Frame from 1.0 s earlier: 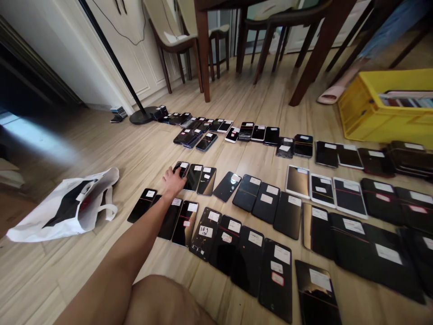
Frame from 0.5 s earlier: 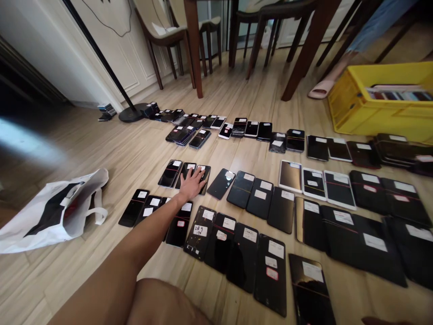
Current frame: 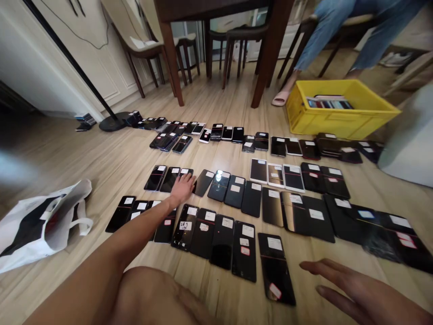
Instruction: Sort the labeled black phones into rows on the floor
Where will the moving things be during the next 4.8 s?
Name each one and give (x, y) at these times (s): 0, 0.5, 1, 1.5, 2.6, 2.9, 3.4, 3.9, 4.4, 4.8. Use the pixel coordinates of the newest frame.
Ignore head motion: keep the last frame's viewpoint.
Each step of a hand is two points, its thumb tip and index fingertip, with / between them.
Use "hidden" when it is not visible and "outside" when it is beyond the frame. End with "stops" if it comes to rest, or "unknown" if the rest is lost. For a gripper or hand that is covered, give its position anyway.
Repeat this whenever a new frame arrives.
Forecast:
black phone with white label, red rubber band and tilted pink sticker: (276, 268) (276, 268) (276, 268) (274, 263) (269, 260) stops
left hand: (193, 186)/(196, 178) (200, 199)/(199, 190) (246, 285)/(251, 261) outside/(273, 300) (261, 309)/(264, 283) (261, 310)/(265, 284) (261, 309)/(265, 283) (263, 314)/(265, 284) stops
right hand: (317, 287)/(299, 269) (337, 295)/(311, 272) (310, 308)/(305, 287) (285, 279)/(290, 270) (279, 264)/(284, 264) stops

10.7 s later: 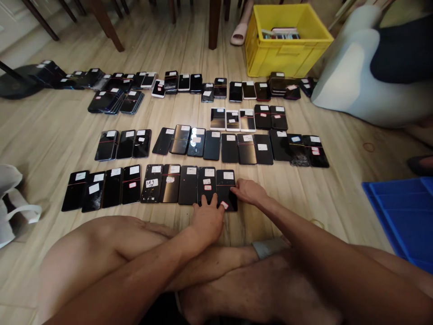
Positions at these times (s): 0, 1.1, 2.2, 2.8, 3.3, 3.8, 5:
left hand: (220, 221)/(223, 205) (220, 221)/(223, 206) (220, 219)/(223, 205) (221, 219)/(223, 205) (221, 220)/(223, 206) (209, 200)/(204, 181) (211, 216)/(208, 199)

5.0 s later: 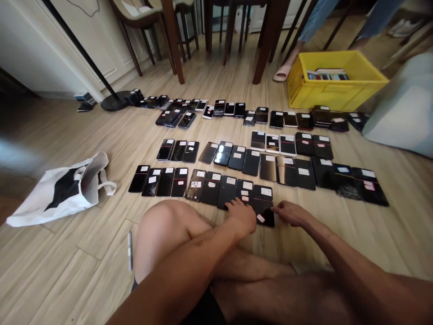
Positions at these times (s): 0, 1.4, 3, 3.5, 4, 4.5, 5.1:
left hand: (251, 223)/(246, 208) (149, 189)/(147, 180) (149, 187)/(146, 179) stops
right hand: (271, 206)/(276, 212) (213, 207)/(209, 194) (211, 205)/(208, 198) (211, 205)/(208, 200) (212, 204)/(209, 201) stops

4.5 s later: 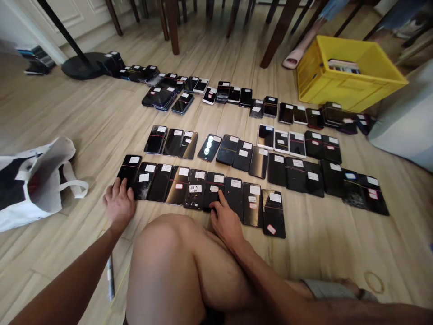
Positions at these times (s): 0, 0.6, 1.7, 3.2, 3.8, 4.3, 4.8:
right hand: (215, 212)/(211, 209) (213, 210)/(212, 209) (210, 210)/(211, 209) (201, 206)/(198, 198) (192, 200)/(194, 196) (183, 193)/(185, 187) (182, 194)/(181, 192)

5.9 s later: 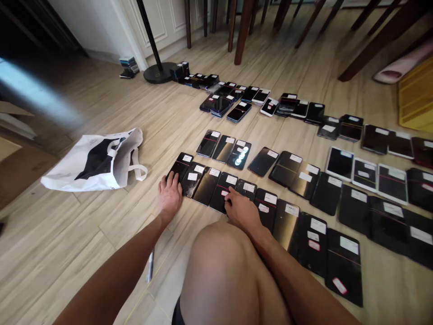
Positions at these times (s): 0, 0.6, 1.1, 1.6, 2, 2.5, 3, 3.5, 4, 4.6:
right hand: (230, 203)/(225, 202) (229, 204)/(225, 203) (230, 205)/(226, 204) (231, 207)/(226, 204) (231, 209)/(226, 204) (241, 215)/(237, 211) (240, 215)/(237, 212) stops

